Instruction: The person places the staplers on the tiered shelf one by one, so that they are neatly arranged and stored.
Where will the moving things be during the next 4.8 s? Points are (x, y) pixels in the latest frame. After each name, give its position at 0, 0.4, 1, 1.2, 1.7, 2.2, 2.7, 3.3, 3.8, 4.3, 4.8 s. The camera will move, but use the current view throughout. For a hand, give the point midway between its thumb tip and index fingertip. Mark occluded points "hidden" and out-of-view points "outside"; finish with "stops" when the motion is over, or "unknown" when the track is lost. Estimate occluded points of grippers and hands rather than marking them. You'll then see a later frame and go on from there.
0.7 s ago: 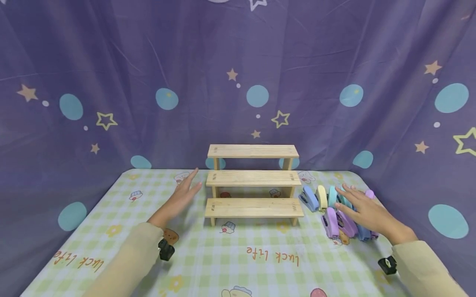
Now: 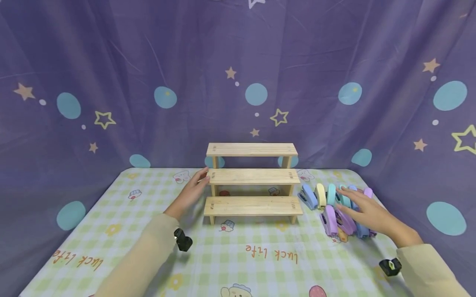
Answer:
purple mini stapler: (329, 221) (329, 221) (329, 221) (329, 221) (329, 221) (328, 221) (327, 220) (325, 201) (310, 180) (278, 166) (250, 156)
right hand: (332, 198) (331, 205) (327, 215) (326, 216) (326, 219) (324, 228) (324, 227) (323, 208) (306, 188) (273, 173) (246, 162)

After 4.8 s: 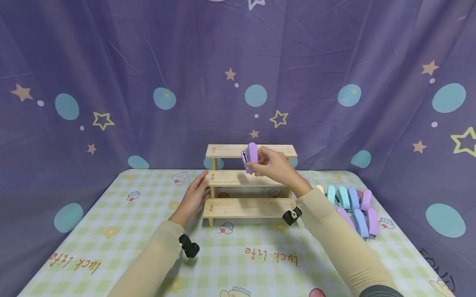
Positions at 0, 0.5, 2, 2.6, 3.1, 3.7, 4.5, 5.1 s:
purple mini stapler: (250, 158) (238, 144) (233, 142) stops
right hand: (246, 164) (233, 151) (226, 147) (227, 146) (230, 144) (242, 150) (290, 174) (326, 193)

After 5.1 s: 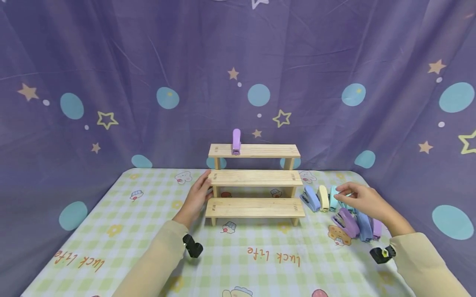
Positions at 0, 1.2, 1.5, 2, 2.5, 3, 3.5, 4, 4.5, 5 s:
purple mini stapler: (347, 223) (346, 224) (345, 224) (344, 224) (344, 225) (342, 215) (335, 198) (317, 178) (292, 164) (274, 153)
right hand: (329, 194) (344, 222) (341, 230) (341, 232) (341, 232) (339, 222) (332, 205) (313, 186) (288, 171) (268, 160)

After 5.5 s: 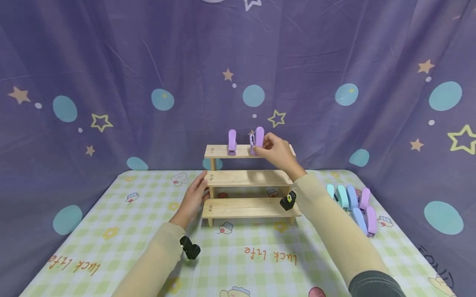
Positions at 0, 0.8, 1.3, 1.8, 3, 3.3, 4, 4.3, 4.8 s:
right hand: (253, 148) (251, 147) (250, 148) (248, 148) (249, 146) (253, 147) (283, 159) (292, 167) (299, 184)

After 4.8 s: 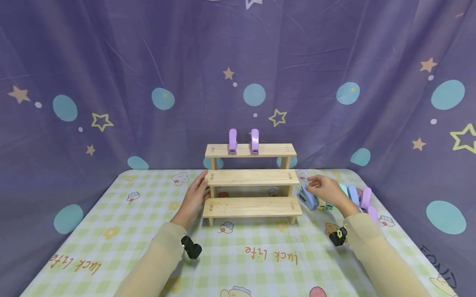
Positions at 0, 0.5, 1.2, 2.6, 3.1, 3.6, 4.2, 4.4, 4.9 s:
blue mini stapler: (307, 198) (306, 197) (306, 199) (310, 187) (311, 171) (306, 160) (287, 150) (283, 144) (277, 140)
right hand: (300, 183) (303, 193) (301, 201) (305, 187) (307, 173) (302, 162) (283, 151) (278, 146) (273, 141)

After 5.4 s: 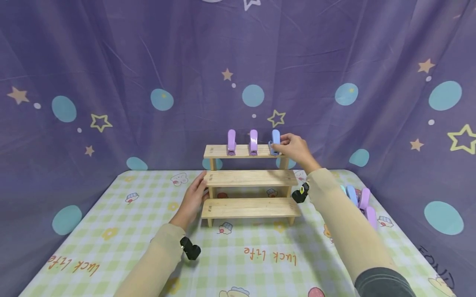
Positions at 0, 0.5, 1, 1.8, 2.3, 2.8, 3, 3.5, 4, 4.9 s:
right hand: (270, 142) (269, 143) (269, 143) (279, 144) (296, 154) (306, 171) (309, 179) (313, 188) (310, 196) (308, 201)

